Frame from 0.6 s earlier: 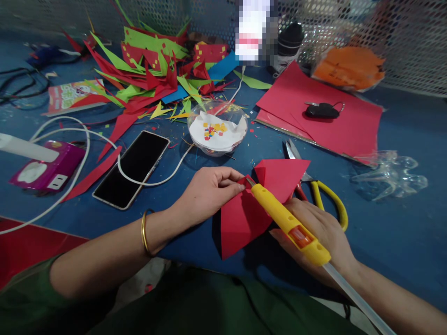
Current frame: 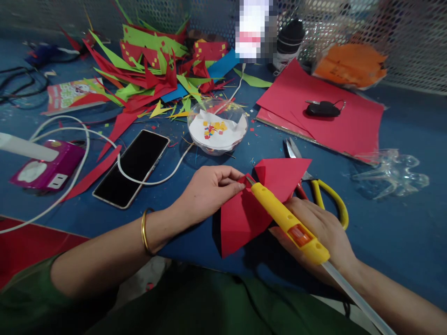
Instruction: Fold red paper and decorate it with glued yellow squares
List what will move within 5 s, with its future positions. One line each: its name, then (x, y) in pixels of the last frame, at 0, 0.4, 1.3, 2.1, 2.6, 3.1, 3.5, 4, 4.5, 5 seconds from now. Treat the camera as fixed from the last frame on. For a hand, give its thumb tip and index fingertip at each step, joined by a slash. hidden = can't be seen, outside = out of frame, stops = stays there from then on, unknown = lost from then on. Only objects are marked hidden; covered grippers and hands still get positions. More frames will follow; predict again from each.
yellow hot glue gun: (292, 225) (292, 225) (292, 226) (291, 225) (293, 224) (329, 210) (422, 161) (426, 178) stops
left hand: (248, 185)/(249, 186) (248, 186)/(249, 186) (249, 185)/(250, 186) (248, 185)/(250, 186) (248, 185)/(249, 184) (249, 186)/(251, 184) (252, 189)/(253, 184) (246, 194)/(255, 185) (235, 184)/(246, 190) (245, 184)/(245, 189)
right hand: (273, 223)/(279, 221) (272, 222)/(281, 222) (273, 222)/(283, 227) (273, 224)/(286, 228) (277, 224)/(292, 231) (298, 216)/(302, 213) (393, 169)/(419, 185) (302, 194)/(299, 174) (268, 189)/(259, 194) (278, 190)/(271, 188)

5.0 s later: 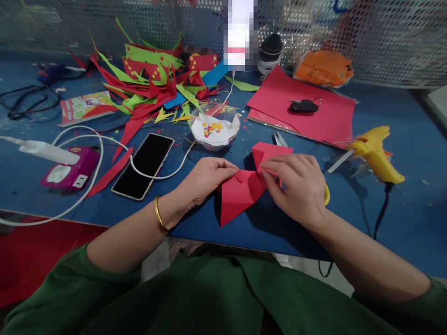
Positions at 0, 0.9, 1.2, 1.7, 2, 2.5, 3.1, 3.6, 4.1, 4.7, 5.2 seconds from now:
folded red paper piece: (250, 184) (265, 182) (264, 183) (266, 183) (266, 183) (265, 184) stops
left hand: (241, 171)/(241, 174) (257, 180)/(252, 182) (258, 183)/(250, 193) (260, 189)/(251, 193) (261, 179)/(252, 192) (261, 187)/(248, 194) (260, 185)/(249, 193) (258, 186)/(245, 194) (260, 185)/(248, 194) (258, 183)/(250, 192) (264, 186)/(251, 194)
right hand: (267, 171)/(262, 171) (262, 171)/(266, 166) (260, 173)/(266, 165) (260, 172)/(264, 164) (262, 171)/(266, 166) (261, 172)/(267, 166) (260, 172)/(267, 168) (260, 172)/(267, 167) (260, 176)/(270, 170) stops

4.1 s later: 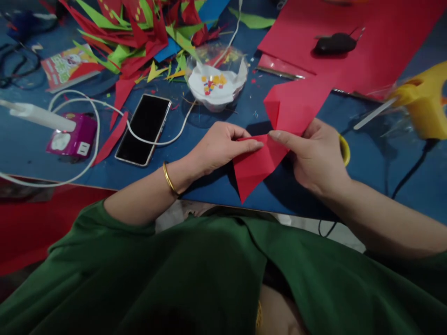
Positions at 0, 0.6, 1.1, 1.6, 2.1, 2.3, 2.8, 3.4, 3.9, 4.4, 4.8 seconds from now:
yellow hot glue gun: (426, 100) (426, 100) (426, 100) (426, 100) (426, 100) (426, 100) (426, 100) (426, 100) (426, 100) (413, 106) outside
folded red paper piece: (275, 144) (275, 144) (275, 145) (273, 146) (273, 145) (273, 146) (272, 147) (262, 147) (261, 128) (260, 152) (260, 159)
left hand: (266, 145)/(253, 155) (265, 142)/(255, 153) (271, 145)/(256, 155) (264, 150)/(250, 158) (266, 151)/(251, 158) (269, 151)/(248, 159) (264, 150)/(247, 158) (254, 143)/(246, 143) (242, 121)/(240, 119) (250, 132)/(251, 136) (248, 137)/(250, 144)
right hand: (267, 132)/(280, 125) (266, 133)/(281, 126) (267, 134)/(280, 124) (267, 133)/(276, 122) (266, 132)/(275, 125) (267, 131)/(274, 125) (267, 130)/(276, 123) (286, 115)/(291, 127) (279, 128)/(270, 144) (398, 137)/(401, 125) outside

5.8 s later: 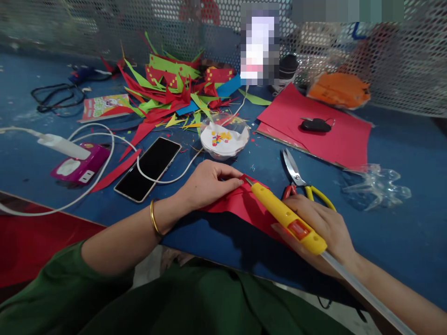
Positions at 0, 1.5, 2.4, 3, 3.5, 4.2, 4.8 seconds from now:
yellow hot glue gun: (291, 220) (290, 216) (289, 216) (290, 216) (290, 215) (290, 212) (321, 176)
folded red paper piece: (244, 202) (245, 202) (245, 202) (245, 202) (245, 202) (246, 201) (255, 202)
left hand: (246, 182)/(249, 182) (247, 184)/(251, 186) (247, 184)/(250, 185) (246, 184)/(249, 185) (247, 185)/(250, 187) (245, 184)/(248, 184) (243, 193)/(239, 185)
right hand: (276, 222)/(279, 213) (276, 217)/(283, 215) (278, 215)/(283, 215) (279, 213)/(283, 213) (280, 215)/(284, 214) (279, 212)/(286, 212) (313, 185)/(313, 179)

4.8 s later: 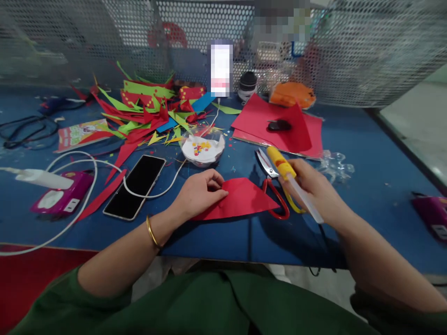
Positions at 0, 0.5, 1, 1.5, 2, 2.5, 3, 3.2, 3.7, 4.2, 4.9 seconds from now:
yellow hot glue gun: (283, 167) (339, 156) (345, 166) stops
folded red paper piece: (239, 199) (240, 202) (240, 203) (239, 207) (239, 211) (238, 212) (238, 209) (239, 208) (239, 212) (247, 161) (216, 141)
left hand: (228, 193)/(223, 187) (228, 197)/(223, 193) (230, 201)/(224, 193) (231, 191)/(231, 198) (232, 197)/(230, 204) (232, 199)/(230, 206) (230, 201)/(226, 204) (230, 202)/(226, 205) (232, 203)/(227, 206) (234, 180)/(227, 205) (225, 130)/(225, 134)
right hand: (279, 175)/(281, 171) (332, 166)/(348, 173) (238, 179)/(238, 185) (244, 183)/(241, 187) (236, 196)/(235, 189) (237, 202)/(236, 188) (238, 198)/(240, 187) (236, 197)/(238, 185) (235, 199)/(237, 192) (272, 150)/(272, 150) (238, 166)/(238, 135)

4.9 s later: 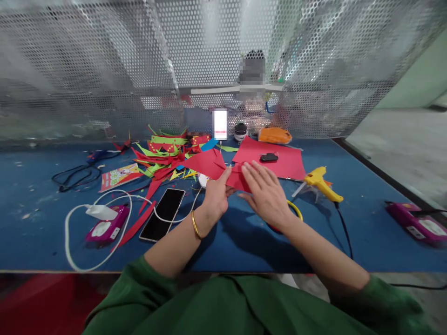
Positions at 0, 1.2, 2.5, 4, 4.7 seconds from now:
folded red paper piece: (227, 174) (231, 184) (233, 187) stops
left hand: (232, 167)/(232, 169) (237, 176)/(235, 177) (239, 179)/(233, 178) stops
right hand: (243, 189)/(241, 169) (250, 172)/(247, 172) (246, 178)/(246, 184) (240, 185)/(240, 183) (241, 185)/(242, 181)

